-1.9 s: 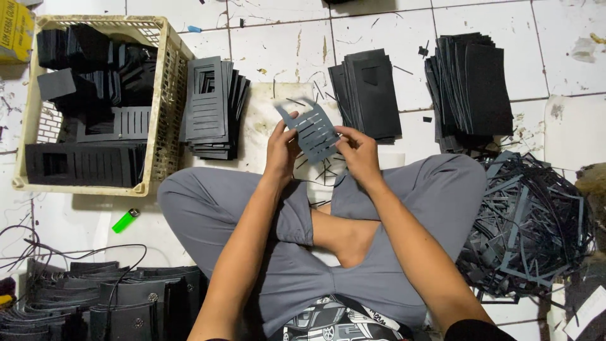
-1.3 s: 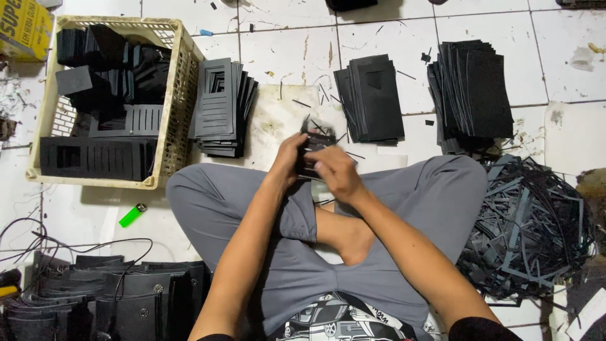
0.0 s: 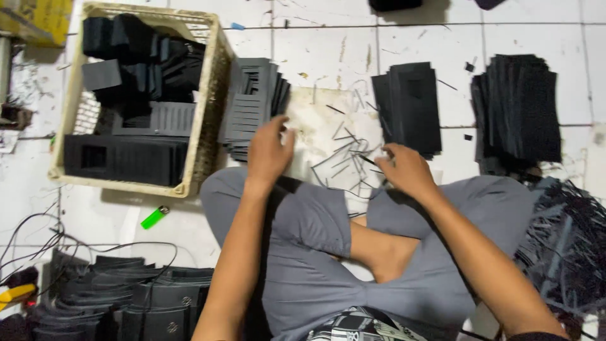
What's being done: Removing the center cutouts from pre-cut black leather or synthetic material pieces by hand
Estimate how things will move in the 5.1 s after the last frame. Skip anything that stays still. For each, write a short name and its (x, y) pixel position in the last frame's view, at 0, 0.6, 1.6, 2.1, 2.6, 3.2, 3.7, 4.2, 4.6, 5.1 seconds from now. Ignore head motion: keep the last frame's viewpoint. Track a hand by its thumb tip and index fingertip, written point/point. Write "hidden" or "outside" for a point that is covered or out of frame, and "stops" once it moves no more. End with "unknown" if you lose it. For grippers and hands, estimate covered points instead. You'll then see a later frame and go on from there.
black slotted leather panel with window: (417, 109) (417, 109) (430, 118) (375, 158) (366, 167) (355, 158) (359, 158) (358, 157) stops
left hand: (291, 134)/(287, 120) (338, 163)/(335, 158) (352, 153)/(352, 153) (349, 134)/(367, 150) (372, 163)/(369, 157) (356, 149)/(353, 145) (366, 159)/(359, 154) (363, 156)/(353, 152) (364, 158)/(358, 158) (364, 157)/(358, 154)
right hand: (379, 162)/(384, 151) (405, 157)/(397, 147) (429, 138)/(437, 136) (398, 174)/(402, 162) (377, 166)/(377, 163) (372, 161)/(372, 159) stops

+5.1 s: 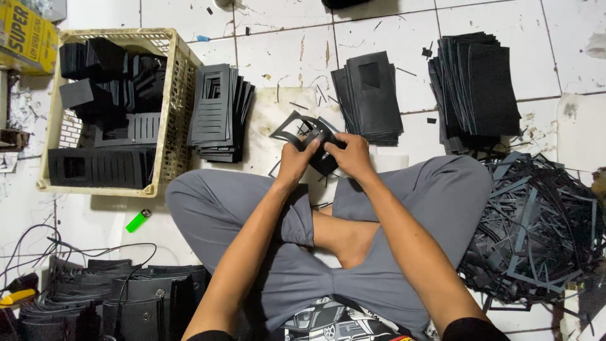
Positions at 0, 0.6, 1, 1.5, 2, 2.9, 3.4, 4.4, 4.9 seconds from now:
black slotted leather panel with window: (317, 142) (316, 142) (317, 144) (313, 139) (317, 142) (313, 137) (315, 136) (301, 130) (322, 146)
left hand: (318, 143)/(315, 142) (315, 139)/(311, 140) (321, 140)/(310, 139) (317, 142)/(313, 139) (320, 142)/(309, 137) (316, 141)/(310, 136) (322, 146)/(313, 136) (318, 139)/(311, 135) (292, 128)/(307, 140)
right hand: (327, 147)/(331, 145) (326, 143)/(327, 144) (326, 146)/(327, 146) (327, 144)/(330, 140) (330, 142)/(328, 142) (324, 144)/(326, 136) (328, 145)/(329, 141) (307, 166)/(312, 124) (335, 136)/(331, 128)

